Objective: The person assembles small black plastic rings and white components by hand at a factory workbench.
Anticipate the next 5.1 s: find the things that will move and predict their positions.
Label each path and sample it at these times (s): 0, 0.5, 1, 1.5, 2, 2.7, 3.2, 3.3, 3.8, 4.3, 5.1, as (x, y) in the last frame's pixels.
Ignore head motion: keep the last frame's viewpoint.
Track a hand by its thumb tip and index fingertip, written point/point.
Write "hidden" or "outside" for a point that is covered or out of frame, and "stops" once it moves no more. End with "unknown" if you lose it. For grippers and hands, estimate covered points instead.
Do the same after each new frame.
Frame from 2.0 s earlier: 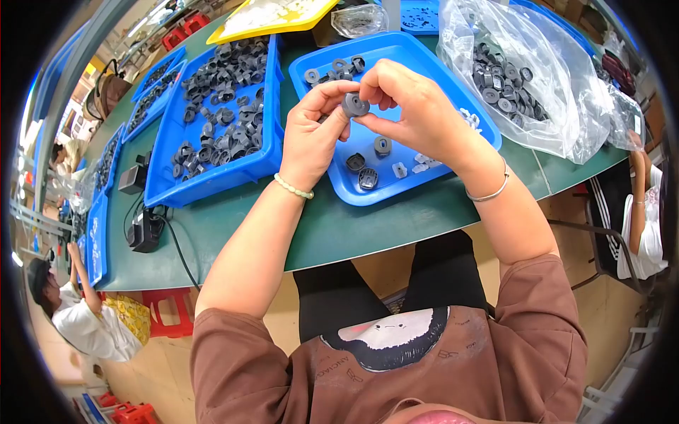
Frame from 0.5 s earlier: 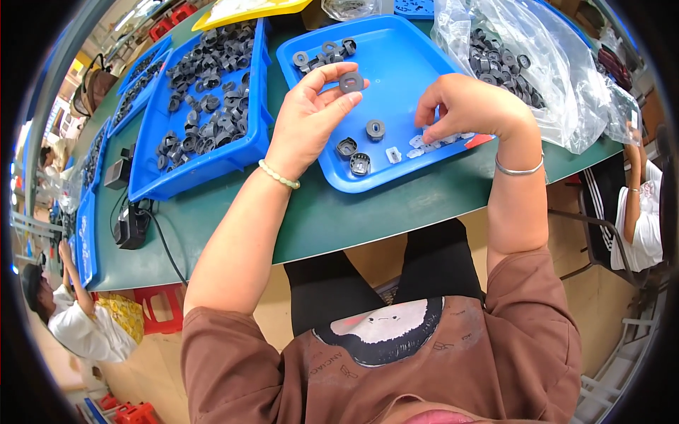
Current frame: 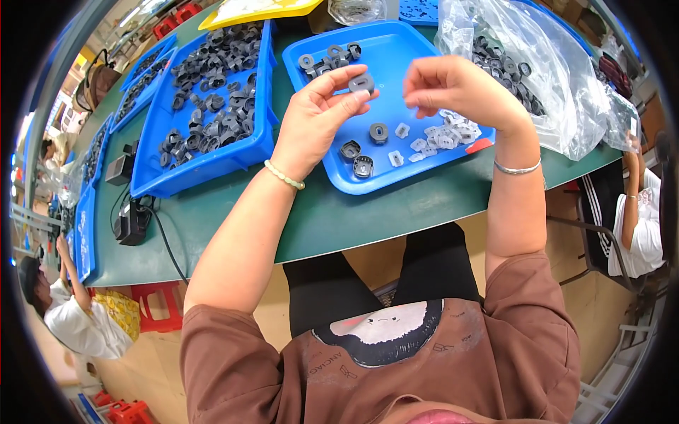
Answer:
left hand: (364, 94)/(365, 71) (339, 71)/(366, 83) (342, 75)/(365, 79) (349, 86)/(352, 81) (361, 99)/(361, 90) (354, 93)/(365, 70) (357, 93)/(369, 71) (357, 93)/(369, 71) (356, 91)/(368, 71) (361, 91)/(368, 68) (359, 90)/(359, 66)
right hand: (410, 101)/(408, 103) (368, 82)/(362, 79) (362, 80)/(363, 76) (363, 86)/(364, 83) (370, 93)/(372, 89) (369, 89)/(368, 82) (369, 90)/(368, 84) (370, 87)/(370, 83) (370, 88)/(372, 83) (369, 85)/(368, 80) (366, 81)/(360, 74)

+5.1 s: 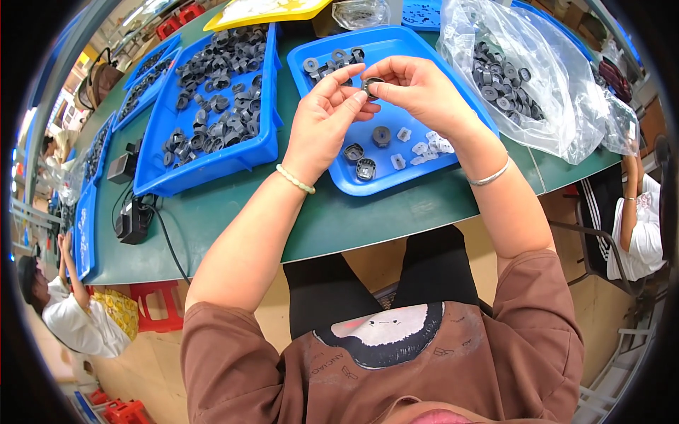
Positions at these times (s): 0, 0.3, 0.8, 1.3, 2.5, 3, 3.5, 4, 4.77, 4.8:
small bunch of black plastic rings: (333, 64) (333, 64) (333, 64) (333, 64) (333, 64) (333, 64) (333, 64) (334, 80) (367, 137) (367, 137)
pile of white plastic inserts: (435, 144) (435, 144) (435, 144) (435, 144) (442, 130) (435, 122) (429, 105) (420, 113) stops
left hand: (363, 93)/(363, 70) (360, 88)/(357, 67) (352, 82)/(355, 69) (360, 84)/(363, 80) (396, 171)/(400, 166) (409, 179)/(418, 164) (398, 160)/(393, 154) (317, 76)/(300, 54) (366, 116)/(372, 107) (366, 116)/(371, 106)
right hand: (370, 85)/(364, 78) (374, 84)/(362, 70) (377, 76)/(364, 64) (376, 81)/(364, 74) (451, 153)/(457, 149) (452, 135)/(463, 138) (432, 147)/(433, 140) (320, 66)/(333, 64) (412, 95)/(412, 85) (412, 95)/(412, 85)

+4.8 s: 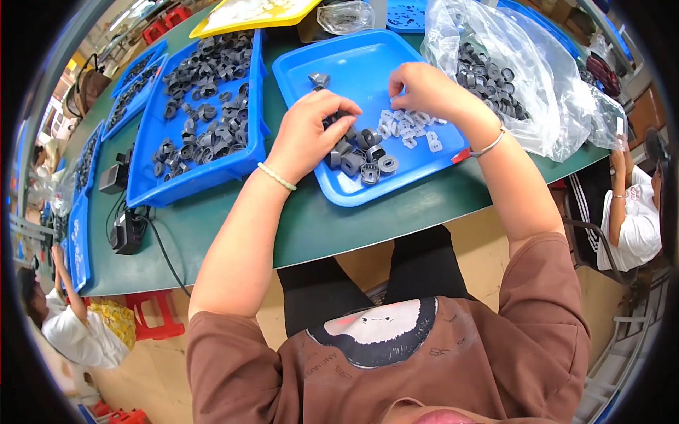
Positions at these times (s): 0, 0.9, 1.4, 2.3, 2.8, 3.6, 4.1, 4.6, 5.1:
black plastic ring: hidden (331, 85) (340, 90) (346, 96) (338, 99) (340, 95) (349, 91) (335, 100) (341, 85)
left hand: (351, 123)/(355, 113) (320, 83)/(340, 73) (326, 89)/(341, 77) (342, 104)/(345, 88) (345, 102)/(345, 88) (334, 98)/(341, 78) (339, 100)/(341, 80) (330, 99)/(334, 85) (335, 95)/(332, 77)
right hand: (396, 99)/(396, 89) (356, 83)/(354, 79) (351, 88)/(355, 87) (352, 91)/(355, 90) (350, 90)/(349, 92) (349, 91)/(350, 90) (351, 92)/(349, 92) (345, 114)/(350, 94) (351, 86)/(344, 76)

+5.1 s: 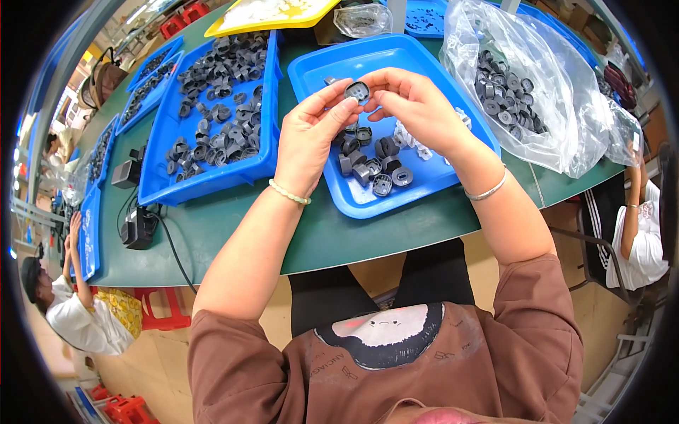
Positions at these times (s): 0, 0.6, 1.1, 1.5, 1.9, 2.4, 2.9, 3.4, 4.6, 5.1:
black plastic ring: (358, 92) (469, 39) hidden hidden hidden hidden hidden hidden hidden hidden
black plastic ring: hidden hidden (372, 118) (354, 103) (350, 94) (363, 101) (363, 101) (353, 105) (364, 100) (359, 98)
left hand: (351, 103)/(349, 82) (392, 145)/(396, 117) (376, 126)/(381, 111) (363, 111)/(362, 84) (343, 94)/(359, 81) (350, 97)/(371, 86) (354, 102)/(367, 86) (353, 103)/(368, 92) (359, 105)/(367, 83) (349, 100)/(360, 80)
right hand: (368, 94)/(361, 83) (473, 50)/(472, 44) (438, 117)/(441, 109) (382, 96)/(378, 96) (378, 92)/(373, 90) (371, 98)/(371, 93) (367, 97)/(370, 91) (364, 107)/(363, 103) (369, 103)/(368, 97) (375, 102)/(359, 96)

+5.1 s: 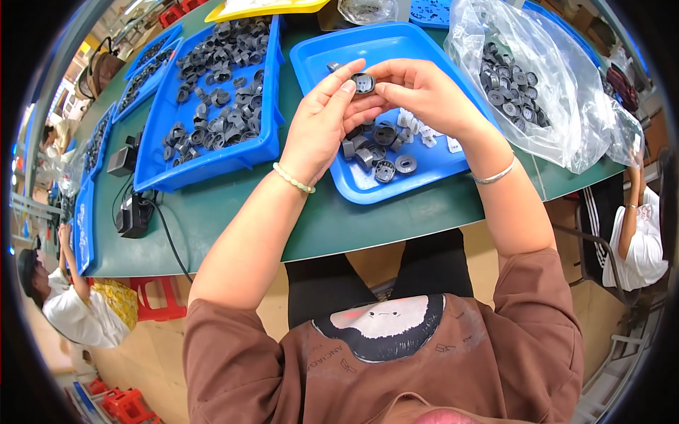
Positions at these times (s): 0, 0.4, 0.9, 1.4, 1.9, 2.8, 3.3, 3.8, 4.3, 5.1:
black plastic ring: (363, 83) (356, 88) (364, 75) (377, 83) hidden hidden hidden hidden hidden hidden
left hand: (353, 84)/(364, 65) (349, 84)/(370, 69) (352, 79)/(366, 61) (369, 91)/(378, 71) (386, 152)/(395, 128) (371, 105)/(367, 80) (361, 93)/(362, 68) (363, 95)/(366, 70) (360, 88)/(368, 73) (356, 88)/(359, 75)
right hand: (380, 87)/(363, 81) (373, 92)/(367, 89) (382, 68)/(371, 74) (383, 86)/(377, 78) (426, 94)/(420, 82) (384, 79)/(381, 74) (378, 80)/(379, 74) (374, 82)/(379, 78) (369, 86)/(375, 83) (367, 87)/(372, 85)

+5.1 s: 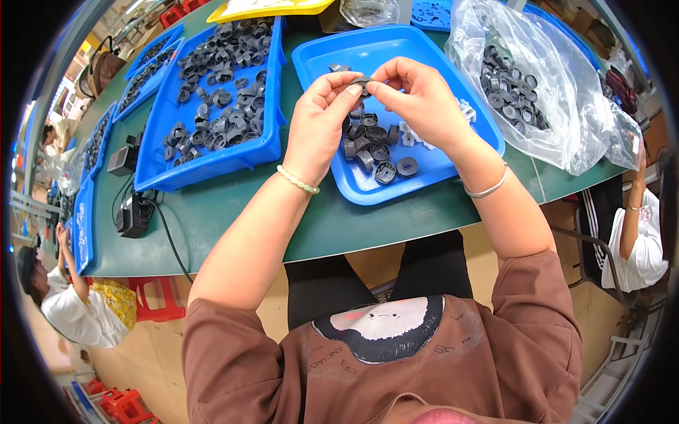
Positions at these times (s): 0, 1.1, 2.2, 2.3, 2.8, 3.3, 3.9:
left hand: (359, 89)/(361, 77) (366, 90)/(371, 73) (363, 89)/(360, 71) (365, 91)/(359, 72) (390, 150)/(400, 126) (359, 84)/(372, 68) (357, 82)/(364, 72)
right hand: (370, 89)/(374, 87) (373, 84)/(371, 82) (381, 77)/(376, 68) (380, 78)/(373, 72) (486, 59)/(489, 51) (404, 117)/(402, 112) (391, 74)/(380, 62)

